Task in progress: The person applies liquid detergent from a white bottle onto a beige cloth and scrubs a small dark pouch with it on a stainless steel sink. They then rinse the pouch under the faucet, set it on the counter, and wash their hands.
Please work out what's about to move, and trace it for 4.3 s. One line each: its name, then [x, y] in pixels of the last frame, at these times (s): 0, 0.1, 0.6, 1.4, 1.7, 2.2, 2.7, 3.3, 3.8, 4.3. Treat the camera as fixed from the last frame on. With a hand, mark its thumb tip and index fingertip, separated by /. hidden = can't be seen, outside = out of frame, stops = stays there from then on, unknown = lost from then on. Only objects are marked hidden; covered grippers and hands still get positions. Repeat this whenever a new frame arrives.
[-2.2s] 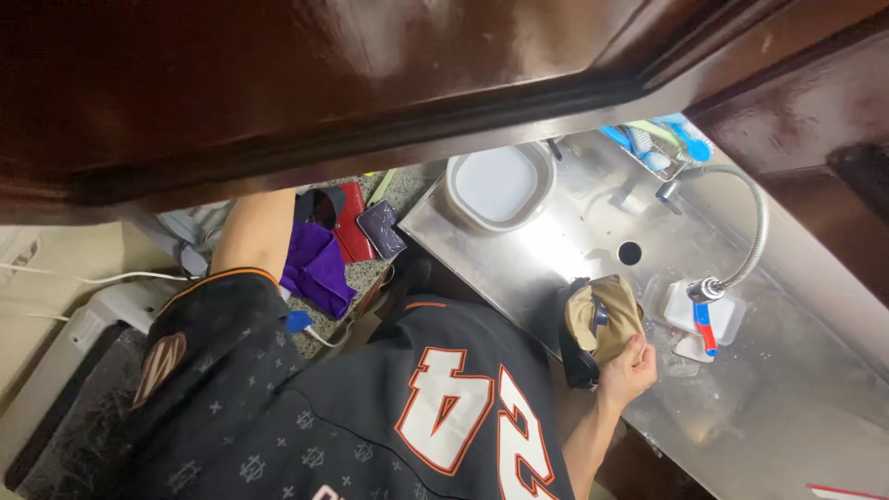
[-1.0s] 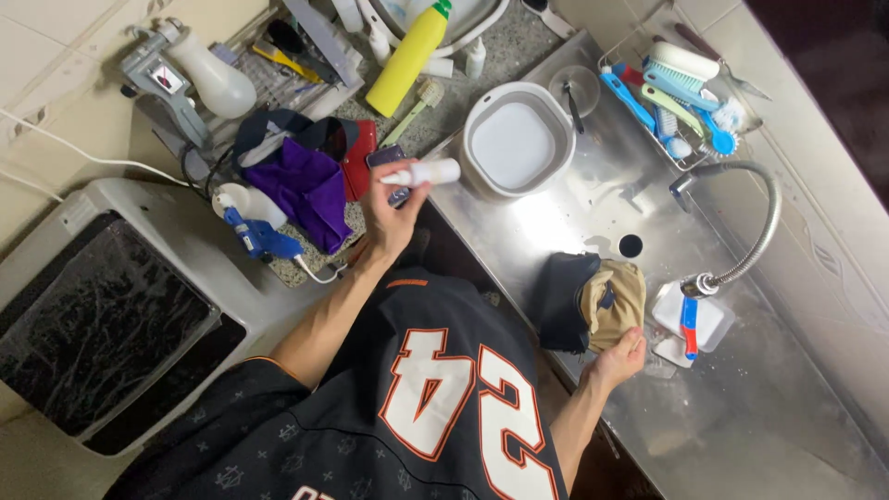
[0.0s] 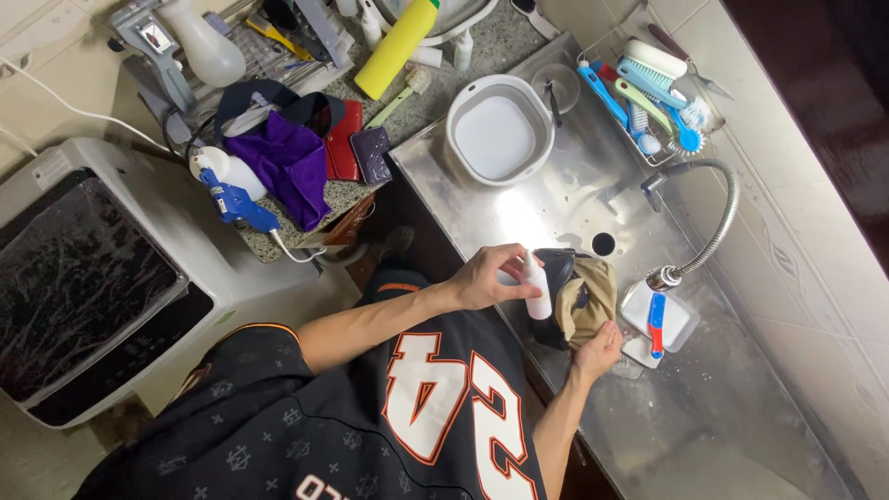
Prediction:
dark navy pouch with beige lining: [575, 297] [578, 301] [561, 290] [536, 296] [537, 284] stops
white squeeze bottle with nozzle: [536, 287] [530, 295] [510, 276] [506, 275] [535, 294] [560, 349] [555, 333] [541, 288] [545, 301] [547, 303]
slim white spray bottle: [371, 28] [371, 28] [371, 28] [371, 28] [371, 28] hidden hidden [454, 112] [326, 82] [327, 69]
tiny white nozzle cap: [529, 258] [525, 264] [499, 248] [510, 252] [543, 282] [580, 351] [573, 331] [558, 278] [564, 292] [568, 294]
left hand: [536, 295]/[536, 268] [532, 300]/[531, 274] [513, 281]/[509, 259] [513, 281]/[512, 254] [524, 297]/[547, 254] [450, 73]/[466, 49] [451, 57]/[452, 45] [427, 149]/[443, 126] [348, 99]/[328, 75] [340, 87]/[325, 58]
right hand: [613, 322]/[602, 317] [620, 327]/[609, 316] [560, 336]/[554, 325] [508, 338]/[525, 348] [518, 296]/[533, 280] [540, 339]/[558, 332] [531, 324]/[553, 314] [515, 286]/[535, 269] [520, 297]/[540, 283] [521, 297]/[544, 284]

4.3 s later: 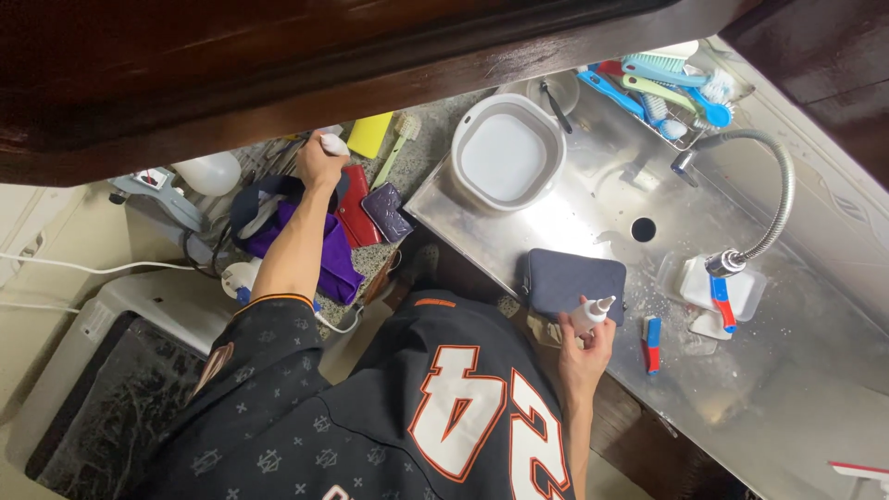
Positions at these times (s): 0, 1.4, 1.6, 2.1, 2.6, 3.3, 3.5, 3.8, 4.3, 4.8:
white squeeze bottle with nozzle: [589, 315] [593, 320] [591, 320] [593, 323] [596, 326] [592, 327] [590, 315] [580, 306] [571, 307] [570, 308]
slim white spray bottle: [333, 144] [361, 121] [365, 121] hidden hidden hidden hidden [354, 114] stops
yellow bottle with green cap: [371, 133] [371, 133] [371, 133] [420, 120] hidden hidden hidden hidden hidden hidden
light green long-handled brush: [393, 151] [393, 151] [393, 151] [393, 151] [393, 151] [399, 158] [400, 160] [402, 169] [398, 169] [400, 147]
tiny white nozzle cap: [608, 301] [614, 305] [613, 305] [614, 309] [616, 313] [618, 316] [614, 301] [603, 288] [593, 289] [594, 290]
left hand: [348, 156]/[330, 136] [366, 112]/[350, 103] [370, 118]/[342, 94] [410, 139]/[393, 95] [428, 92]/[421, 75] [411, 136]/[405, 125] [392, 184]/[387, 167] [392, 192]/[385, 177] [365, 188]/[357, 175] [385, 168]/[380, 160]
right hand: [561, 314]/[581, 296] [564, 322]/[582, 306] [563, 322]/[582, 306] [567, 323]/[585, 309] [568, 327]/[587, 312] [565, 326]/[586, 313] [562, 318]/[581, 302] [553, 312]/[569, 293] [544, 312]/[560, 294] [543, 311]/[560, 294]

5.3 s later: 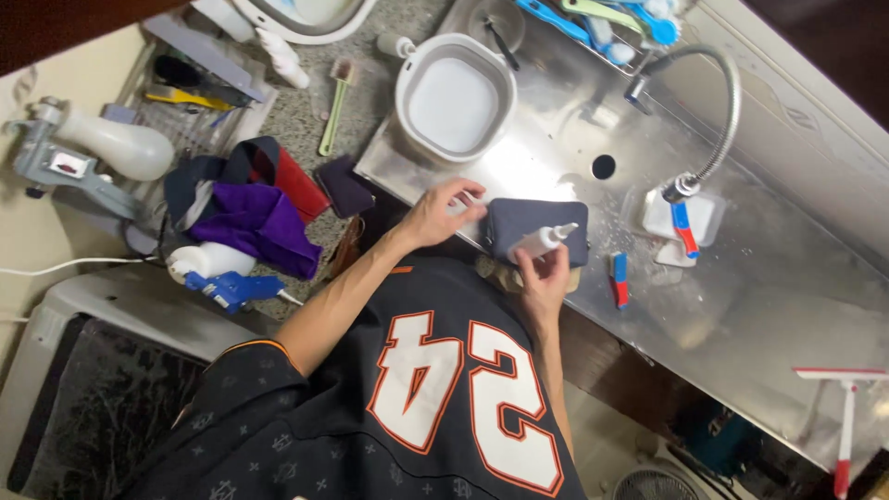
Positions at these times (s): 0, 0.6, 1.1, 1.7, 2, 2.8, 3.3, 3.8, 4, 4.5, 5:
white squeeze bottle with nozzle: [540, 242] [597, 285] [615, 320] [580, 282] [551, 266] [532, 286] [528, 269] [573, 259] [585, 263] [589, 279] [608, 301]
tiny white nozzle cap: [569, 228] [644, 281] [660, 319] [648, 293] [597, 278] [539, 313] [564, 294] [474, 233] [440, 210] [381, 169] [302, 137]
left hand: [479, 212]/[478, 190] [524, 284]/[525, 271] [527, 271]/[549, 257] [565, 301]/[578, 275] [538, 285]/[542, 255] [518, 288]/[539, 302] [506, 289]/[531, 268] [535, 298]/[538, 256] [529, 291]/[533, 269] [396, 170]/[390, 160] [309, 134]/[300, 131]
right hand: [518, 253]/[536, 240] [575, 283]/[590, 277] [603, 315]/[624, 310] [566, 286]/[578, 266] [601, 255]/[587, 264] [589, 262]/[591, 265] [598, 261]/[604, 249] [539, 270]/[546, 262] [536, 272]/[544, 268] [562, 280]/[632, 270] [581, 290]/[678, 304]

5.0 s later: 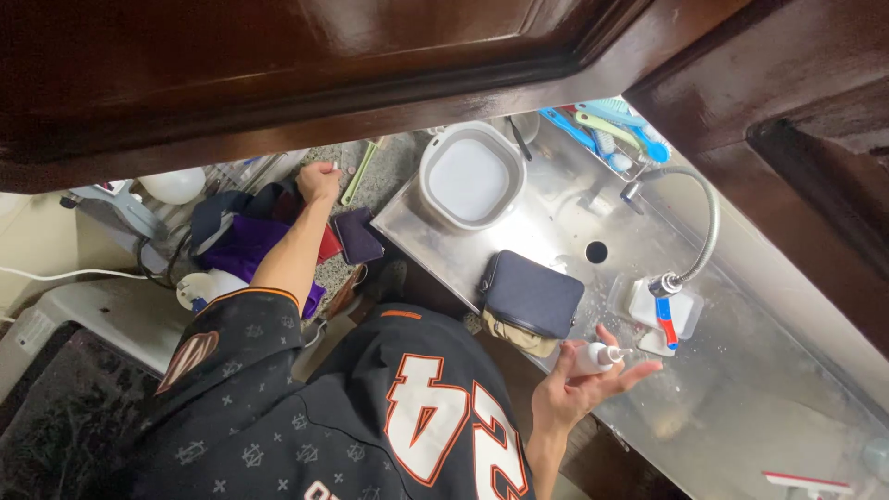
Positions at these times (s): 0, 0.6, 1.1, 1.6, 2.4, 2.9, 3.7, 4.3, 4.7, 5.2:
white squeeze bottle with nozzle: [594, 358] [608, 374] [625, 398] [602, 388] [587, 322] [601, 326] [580, 367] [568, 370] [579, 365] [587, 365]
tiny white nozzle cap: [335, 167] [342, 170] [370, 174] stops
left hand: [339, 168]/[332, 163] [351, 172]/[335, 162] [513, 341]/[538, 313] [524, 296]/[546, 292] [532, 289]/[540, 270] [527, 288]/[522, 285] [513, 336]/[508, 331] [510, 335]/[503, 327] [523, 296]/[512, 288] [518, 304]/[516, 313]
right hand: [569, 344]/[659, 370] [582, 359]/[635, 360] [601, 381]/[644, 386] [584, 378]/[612, 373] [563, 312]/[574, 310] [574, 315]/[581, 310] [555, 356]/[566, 358] [545, 360]/[556, 365] [553, 352]/[564, 356] [561, 348]/[572, 351]

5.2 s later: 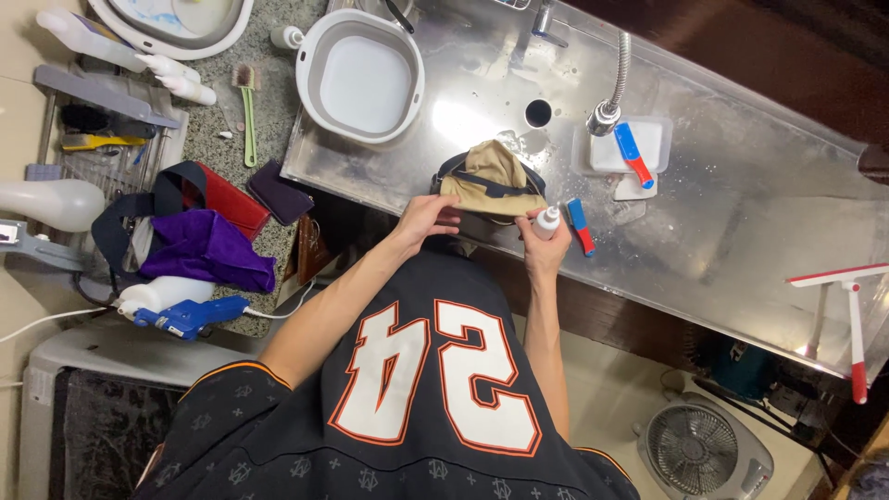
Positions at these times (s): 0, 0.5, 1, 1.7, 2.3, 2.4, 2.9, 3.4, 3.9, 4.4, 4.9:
dark navy pouch with beige lining: [489, 183] [495, 166] [491, 189] stops
white squeeze bottle with nozzle: [546, 222] [534, 197] [519, 227] [527, 228] [538, 232] [540, 233] [521, 228] [514, 228] [511, 230] [506, 220] [510, 222]
left hand: [453, 194]/[459, 203] [481, 180]/[489, 152] [487, 171]/[490, 166] [482, 196]/[486, 187] [469, 217]/[482, 172] [470, 217]/[483, 172] [478, 229]/[485, 175] stops
right hand: [516, 217]/[527, 216] [508, 197]/[566, 158] [495, 225]/[560, 184] [506, 221]/[535, 219] [520, 227]/[548, 221] [526, 235]/[556, 227] [524, 241]/[530, 216] [518, 241]/[521, 218] [514, 244]/[518, 223] [507, 232]/[516, 216] [510, 233]/[524, 218]

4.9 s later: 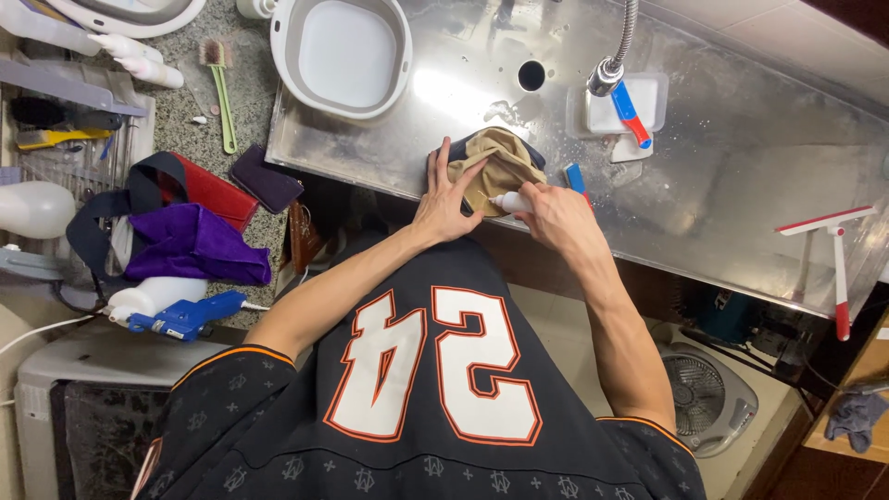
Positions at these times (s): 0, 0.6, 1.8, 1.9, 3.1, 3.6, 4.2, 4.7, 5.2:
dark navy pouch with beige lining: [496, 169] [497, 170] [497, 171] [498, 172] [498, 172] [497, 169] [498, 158] [501, 151] [498, 150]
white squeeze bottle with nozzle: [515, 203] [515, 198] [518, 201] [519, 204] [506, 209] [525, 197] [541, 178] [544, 176] [534, 178]
left hand: [481, 215]/[487, 158] [478, 205]/[486, 159] [477, 209]/[490, 178] [476, 209]/[490, 178] [476, 210]/[490, 177] [480, 206]/[490, 173] [486, 152]/[493, 125] [485, 139]/[478, 143] [480, 136]/[479, 140]
right hand: [517, 214]/[530, 198] [516, 210]/[529, 196] [520, 212]/[536, 198] [520, 215]/[534, 198] [506, 218]/[511, 197] [525, 211]/[540, 197] [536, 192]/[551, 171] [538, 187]/[552, 165] [526, 191]/[538, 170]

